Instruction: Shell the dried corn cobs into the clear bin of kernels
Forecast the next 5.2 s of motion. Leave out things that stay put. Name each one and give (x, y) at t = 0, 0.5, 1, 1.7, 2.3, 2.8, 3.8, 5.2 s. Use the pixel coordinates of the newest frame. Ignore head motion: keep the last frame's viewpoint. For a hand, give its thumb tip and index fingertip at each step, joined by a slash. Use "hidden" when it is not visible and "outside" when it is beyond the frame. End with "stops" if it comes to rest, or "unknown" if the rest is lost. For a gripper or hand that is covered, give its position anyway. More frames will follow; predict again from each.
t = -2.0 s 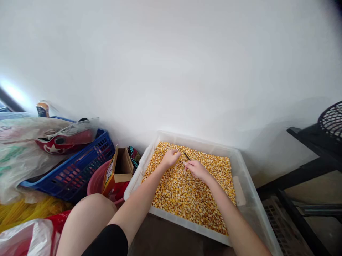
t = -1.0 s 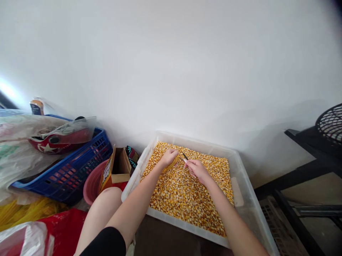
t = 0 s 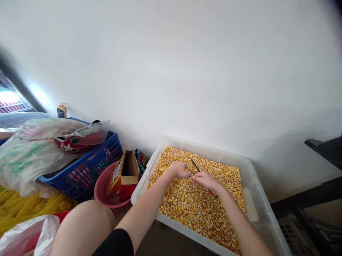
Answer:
yellow dried corn cob: (183, 173) (175, 165) (187, 174) stops
left hand: (191, 173)/(185, 174) (186, 153)/(183, 155) (192, 156)/(196, 162) (189, 155)/(193, 160) (188, 155)/(193, 159) stops
right hand: (191, 177)/(194, 184) (193, 168)/(193, 176) unknown

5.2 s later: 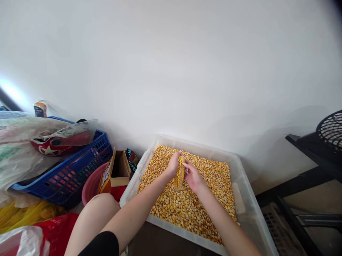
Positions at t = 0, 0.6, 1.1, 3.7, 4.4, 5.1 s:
yellow dried corn cob: (180, 171) (181, 173) (181, 173) hidden (172, 164) (173, 166)
small green-handled pick tool: hidden hidden hidden hidden (189, 166) (181, 162)
right hand: (184, 165)/(182, 160) (185, 163)/(182, 158) (184, 163)/(182, 158) (182, 175)/(180, 172) (190, 165)/(188, 165) (184, 165)/(182, 165)

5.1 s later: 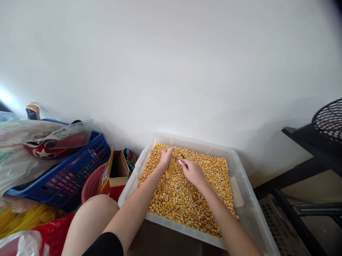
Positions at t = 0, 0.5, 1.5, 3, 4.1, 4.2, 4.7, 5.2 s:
yellow dried corn cob: (170, 164) (167, 164) (168, 165) (170, 163) (172, 163) (173, 162) (175, 158) (179, 156)
small green-handled pick tool: (178, 160) (177, 163) (177, 162) (179, 166) (182, 168) (183, 169) hidden hidden
left hand: (175, 148)/(175, 152) (175, 151)/(174, 156) (175, 150)/(175, 155) (178, 159)/(175, 162) (174, 145)/(175, 150) (176, 147)/(176, 149) (177, 147)/(176, 147) (183, 147)/(179, 145)
right hand: (182, 163)/(180, 162) (180, 165)/(178, 168) (179, 164)/(176, 168) (180, 168)/(180, 173) (183, 169)/(185, 173) (183, 169)/(185, 173) (183, 168)/(182, 172) (174, 170)/(176, 166)

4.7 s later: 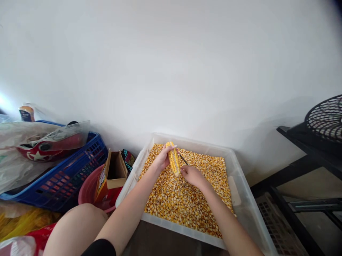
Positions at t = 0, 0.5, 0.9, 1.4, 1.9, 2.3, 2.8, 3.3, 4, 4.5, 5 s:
yellow dried corn cob: (173, 159) (177, 156) (179, 154) (178, 157) (177, 160) (176, 159) (178, 159) (179, 159) (180, 157) (180, 156) (185, 164)
left hand: (175, 147)/(174, 147) (181, 147)/(177, 145) (180, 145)/(178, 143) (175, 142)/(176, 145) (173, 146)/(174, 150) (172, 145)/(176, 148) (181, 150)/(177, 149) (180, 150)/(177, 149) (182, 153)/(177, 147) (183, 153)/(180, 151) unknown
right hand: (181, 168)/(181, 172) (173, 170)/(174, 167) (177, 168)/(177, 165) (177, 169)/(177, 162) (178, 173)/(176, 164) (177, 172)/(176, 164) (177, 170)/(176, 165) (178, 171)/(177, 166) (178, 170)/(179, 168) (176, 167)/(177, 165) (193, 153)/(192, 154)

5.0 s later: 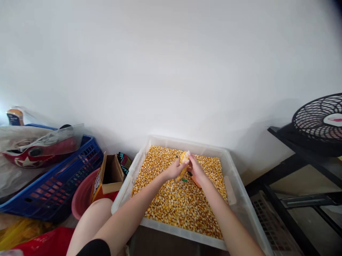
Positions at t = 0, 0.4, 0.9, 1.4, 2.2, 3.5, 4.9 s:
yellow dried corn cob: (182, 166) (186, 168) (189, 166) (190, 166) (192, 164) (195, 164) (196, 163)
right hand: (189, 154)/(188, 155) (192, 155)/(192, 156) (195, 153)/(193, 156) (197, 154)/(196, 157) (200, 153)/(198, 156) (202, 154)/(201, 157) (205, 155)/(200, 156)

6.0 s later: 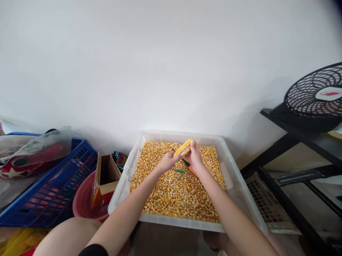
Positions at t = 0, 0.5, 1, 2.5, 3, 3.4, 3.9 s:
left hand: (183, 154)/(180, 159) (186, 156)/(184, 160) (188, 166)/(187, 162) (181, 169)/(181, 168) (181, 169)/(180, 170) (178, 169)/(179, 171) (180, 169)/(179, 173)
right hand: (193, 143)/(190, 141) (193, 143)/(192, 139) (189, 146)/(187, 142) (185, 151)/(184, 154) stops

